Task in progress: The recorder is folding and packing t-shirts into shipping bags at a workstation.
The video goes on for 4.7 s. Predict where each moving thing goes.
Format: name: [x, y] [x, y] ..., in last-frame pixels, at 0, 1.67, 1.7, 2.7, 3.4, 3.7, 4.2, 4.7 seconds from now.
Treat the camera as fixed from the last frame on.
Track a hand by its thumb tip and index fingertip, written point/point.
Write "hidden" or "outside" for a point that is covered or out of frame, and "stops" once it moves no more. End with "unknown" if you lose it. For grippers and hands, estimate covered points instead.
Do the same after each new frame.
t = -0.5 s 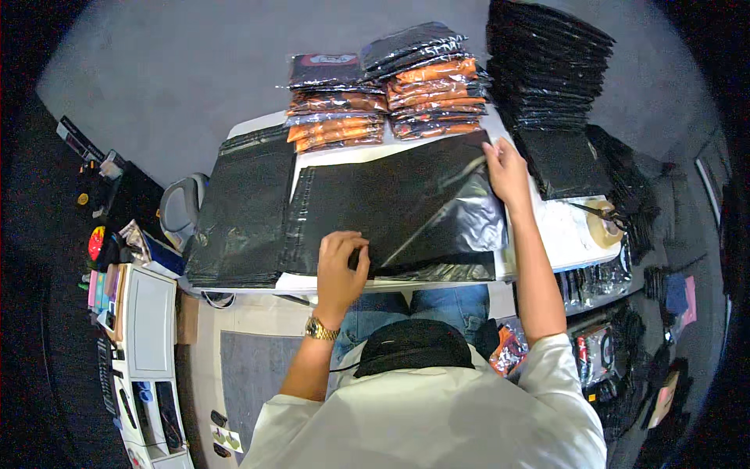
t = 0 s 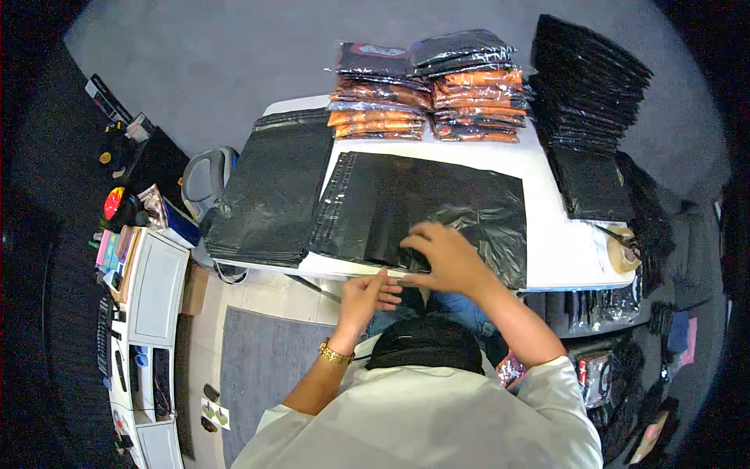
black plastic shipping bag: [420, 215] [401, 234] [393, 235] [400, 206] [400, 206] [400, 206] [400, 206] [409, 214]
black plastic shipping bag: hidden [314, 249] [300, 255] [266, 216] [271, 208] [290, 202] [284, 188] [271, 190]
left hand: [383, 269]/[393, 282] [270, 196]/[274, 184] [253, 192]/[256, 190] [236, 172]/[234, 147] [242, 145]/[234, 134] [253, 139]/[244, 131] [245, 132]/[236, 127] [378, 236]/[380, 207]
right hand: [413, 270]/[413, 239] [466, 196]/[473, 181] [463, 196]/[469, 182] [321, 154]/[340, 138] [299, 172]/[302, 150] [301, 182]/[301, 158] [317, 179]/[314, 155] [426, 264]/[433, 227]

